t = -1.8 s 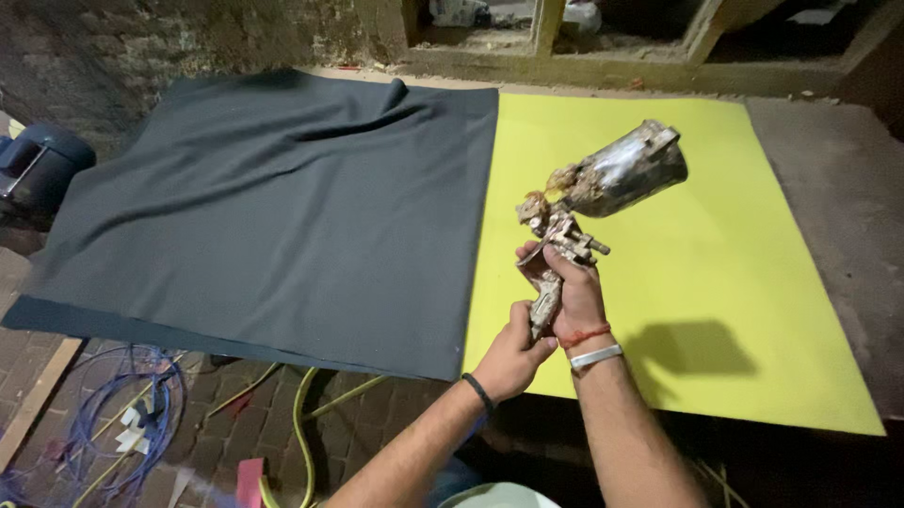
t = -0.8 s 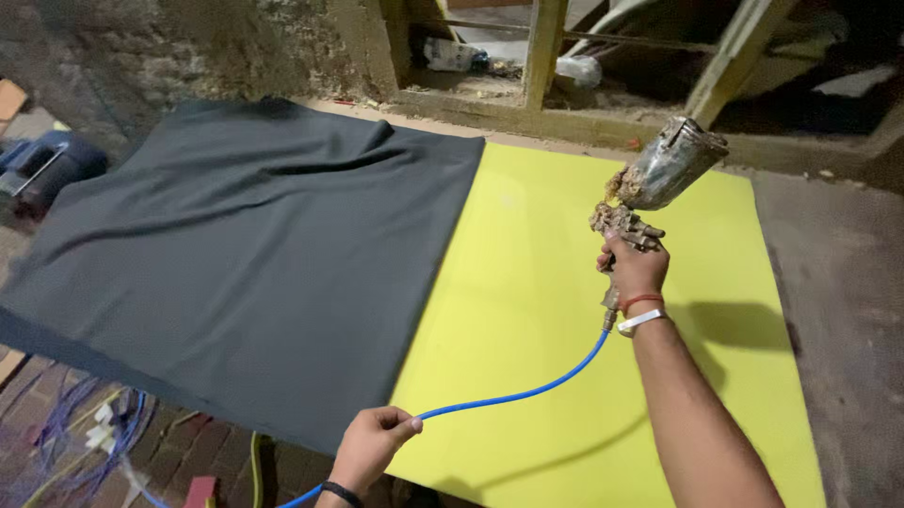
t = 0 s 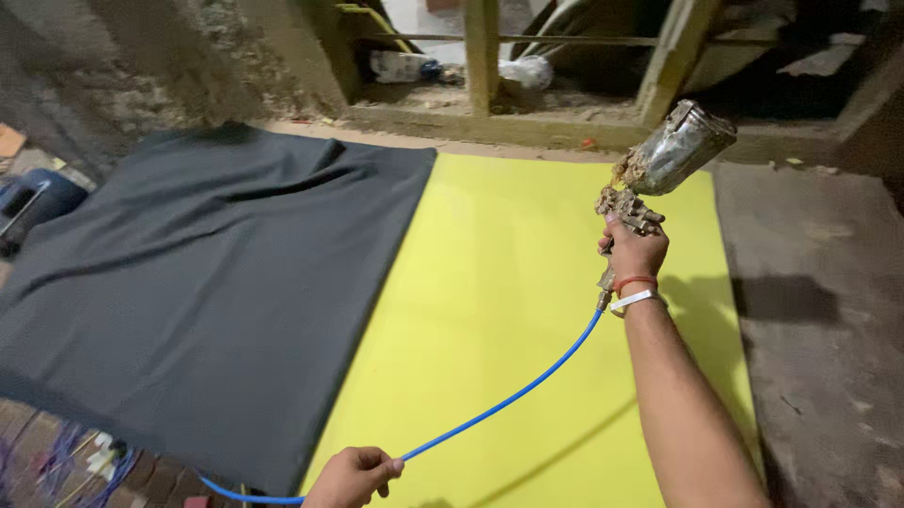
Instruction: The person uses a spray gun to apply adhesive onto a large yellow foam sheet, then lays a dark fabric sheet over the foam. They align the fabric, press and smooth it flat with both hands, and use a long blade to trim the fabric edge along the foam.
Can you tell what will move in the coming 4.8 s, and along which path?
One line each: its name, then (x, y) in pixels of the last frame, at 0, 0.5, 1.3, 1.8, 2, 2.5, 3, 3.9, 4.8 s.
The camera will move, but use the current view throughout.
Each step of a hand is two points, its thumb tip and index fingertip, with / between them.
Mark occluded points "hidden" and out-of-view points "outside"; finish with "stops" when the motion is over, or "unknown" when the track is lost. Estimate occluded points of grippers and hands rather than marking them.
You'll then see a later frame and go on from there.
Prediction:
glue-crusted metal spray gun: (638, 190) (744, 216) (823, 287) (854, 484) outside outside (546, 495) (623, 325) (617, 254)
blue air hose: (459, 429) (483, 434) (499, 463) (465, 507) outside outside outside (393, 478) (409, 491)
left hand: (402, 460)/(392, 478) (411, 465)/(392, 483) (429, 469)/(407, 481) (414, 486)/(395, 481) (403, 506)/(390, 499) outside outside (367, 485)/(352, 481) (386, 505)/(369, 504)
right hand: (610, 215)/(616, 223) (705, 236)/(709, 245) (770, 313)/(771, 323) (789, 493)/(795, 501) outside outside outside (587, 368)/(594, 369) (594, 294)/(603, 297)

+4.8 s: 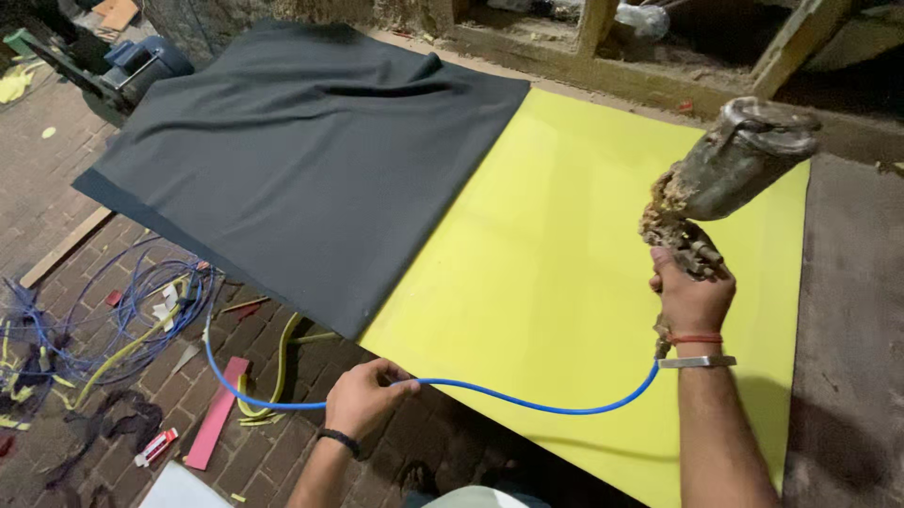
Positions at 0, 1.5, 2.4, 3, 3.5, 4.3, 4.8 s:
glue-crusted metal spray gun: (692, 212) (770, 331) (653, 366) (751, 298) (830, 263) (839, 400) outside
blue air hose: (438, 382) (473, 385) (436, 393) (460, 381) (493, 379) (501, 397) (482, 442)
left hand: (417, 387)/(401, 384) (458, 380)/(442, 368) (419, 387)/(406, 371) (438, 373)/(423, 367) (458, 373)/(442, 371) (477, 379)/(464, 365) (470, 422)/(465, 399)
right hand: (657, 246)/(665, 251) (721, 357)/(723, 363) (618, 398)/(624, 402) (701, 327)/(702, 337) (770, 288)/(769, 308) (776, 419)/(777, 425) outside

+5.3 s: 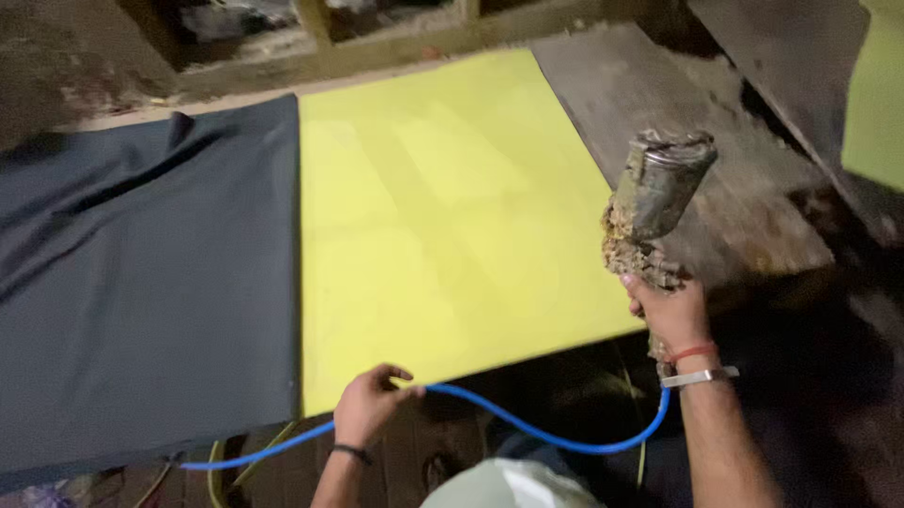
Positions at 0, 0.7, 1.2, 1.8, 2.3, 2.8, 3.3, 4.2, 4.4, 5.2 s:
glue-crusted metal spray gun: (644, 236) (600, 87) (628, 129) (623, 236) (579, 302) (757, 269) (830, 261) (840, 133) (772, 132) (798, 120)
blue air hose: (449, 389) (455, 342) (477, 354) (489, 401) (470, 471) (527, 466) (597, 427) (779, 298) (828, 217) (828, 217)
left hand: (424, 390)/(404, 381) (423, 377)/(409, 387) (443, 383)/(424, 384) (462, 412)/(439, 399) (452, 465)/(427, 449) (500, 461)/(478, 444) (552, 424)/(542, 423) (703, 376)/(697, 351) (702, 336)/(686, 325) (658, 309)/(639, 298)
right hand: (625, 276)/(630, 277) (579, 139)/(584, 146) (610, 181)/(614, 189) (611, 285)/(614, 285) (578, 328)/(582, 331) (728, 300)/(733, 300) (784, 292)/(774, 285) (789, 180)/(810, 171) (731, 183)/(749, 166) (643, 220)/(644, 206)

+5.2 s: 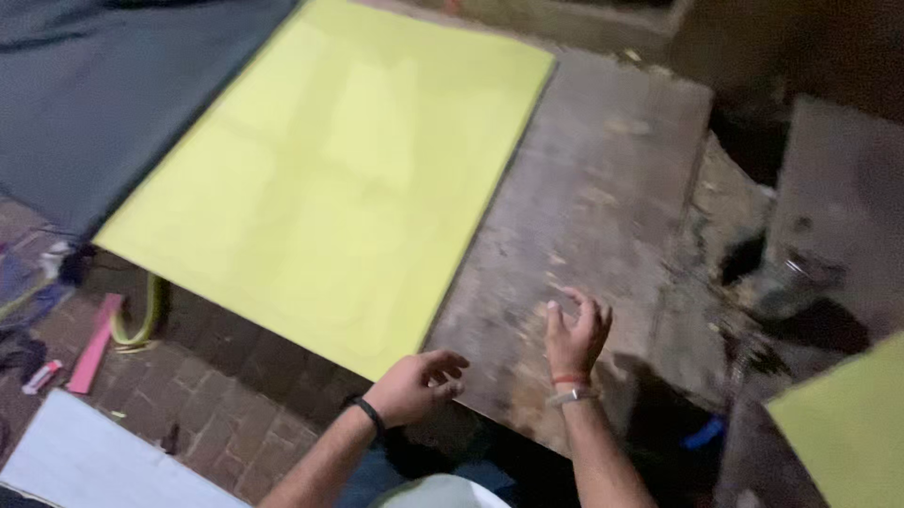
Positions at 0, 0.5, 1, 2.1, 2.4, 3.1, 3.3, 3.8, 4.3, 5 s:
large yellow foam sheet: (339, 176) (358, 175) (318, 160) (349, 182) (348, 179) (388, 170) stops
dark blue-grey fabric sheet: (106, 85) (106, 85) (106, 85) (106, 85) (106, 85) (106, 85) (106, 85) (106, 85) (154, 99) (57, 66)
left hand: (461, 387)/(465, 366) (333, 347)/(341, 336) (353, 298)/(358, 289) (417, 285)/(421, 280) (382, 284)/(389, 276) (210, 342)/(220, 332) (196, 335)/(205, 327) (153, 269)/(162, 264) (119, 190)/(99, 194) (132, 162)/(129, 180)
right hand: (553, 305)/(566, 293) (498, 250)/(504, 257) (404, 231)/(408, 232) (483, 257)/(478, 259) (496, 249)/(499, 249) (324, 265)/(331, 258) (312, 250)/(318, 244) (263, 197)/(266, 195) (232, 188)/(236, 186) (90, 153)/(125, 144)

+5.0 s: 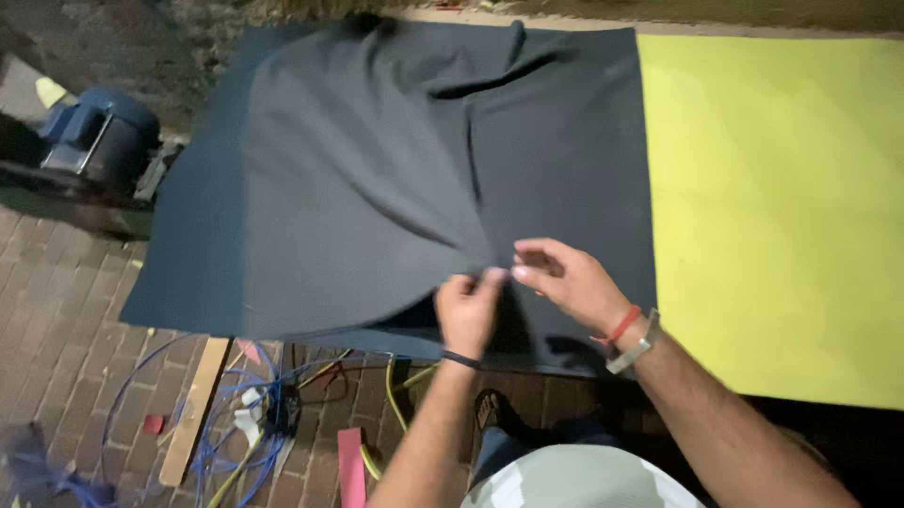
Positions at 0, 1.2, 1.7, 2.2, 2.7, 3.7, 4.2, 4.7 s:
dark blue-grey fabric sheet: (424, 183) (637, 208) (672, 233) (670, 247) (661, 244) (807, 248) (741, 235) (749, 275)
left hand: (493, 271)/(478, 294) (539, 277)/(533, 277) (610, 330)/(599, 298) (684, 340)/(648, 327) (751, 358)/(709, 317) outside (718, 308)/(701, 293) (836, 346)/(817, 332)
right hand: (519, 276)/(521, 253) outside unknown

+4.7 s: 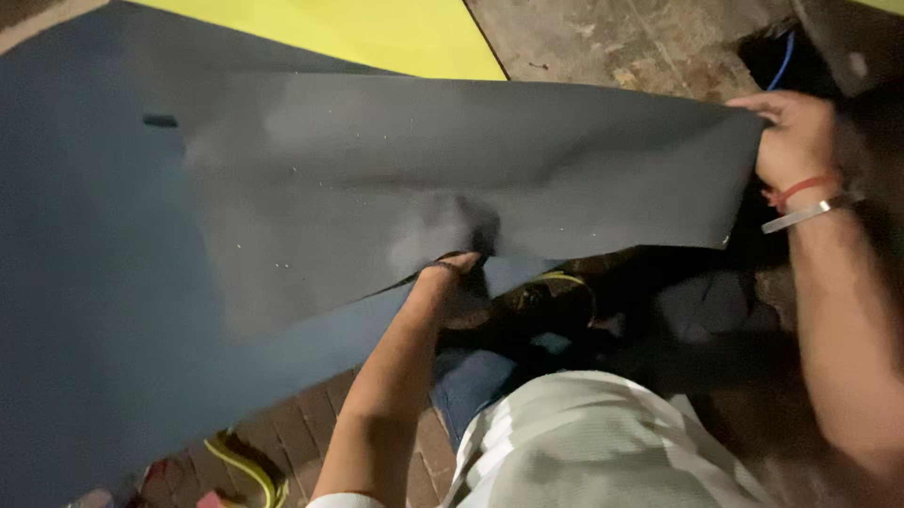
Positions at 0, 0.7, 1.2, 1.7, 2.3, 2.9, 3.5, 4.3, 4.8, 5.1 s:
dark blue-grey fabric sheet: (381, 205) (312, 218) (286, 223) (302, 202) (347, 124) (374, 128) (325, 156) (340, 113) (331, 97) (331, 97)
left hand: (489, 223)/(482, 212) (421, 308)/(408, 299) (308, 270)/(275, 262) (369, 223)/(364, 204) (416, 190)/(391, 155) (475, 84)/(472, 48) (366, 112)/(338, 83) (383, 26)/outside outside outside
right hand: (733, 118)/(737, 104) (721, 136)/(720, 126) (409, 195)/(398, 145) (437, 144)/(418, 133) outside outside (488, 100)/(503, 38) outside (403, 82)/(403, 70) (378, 17)/outside

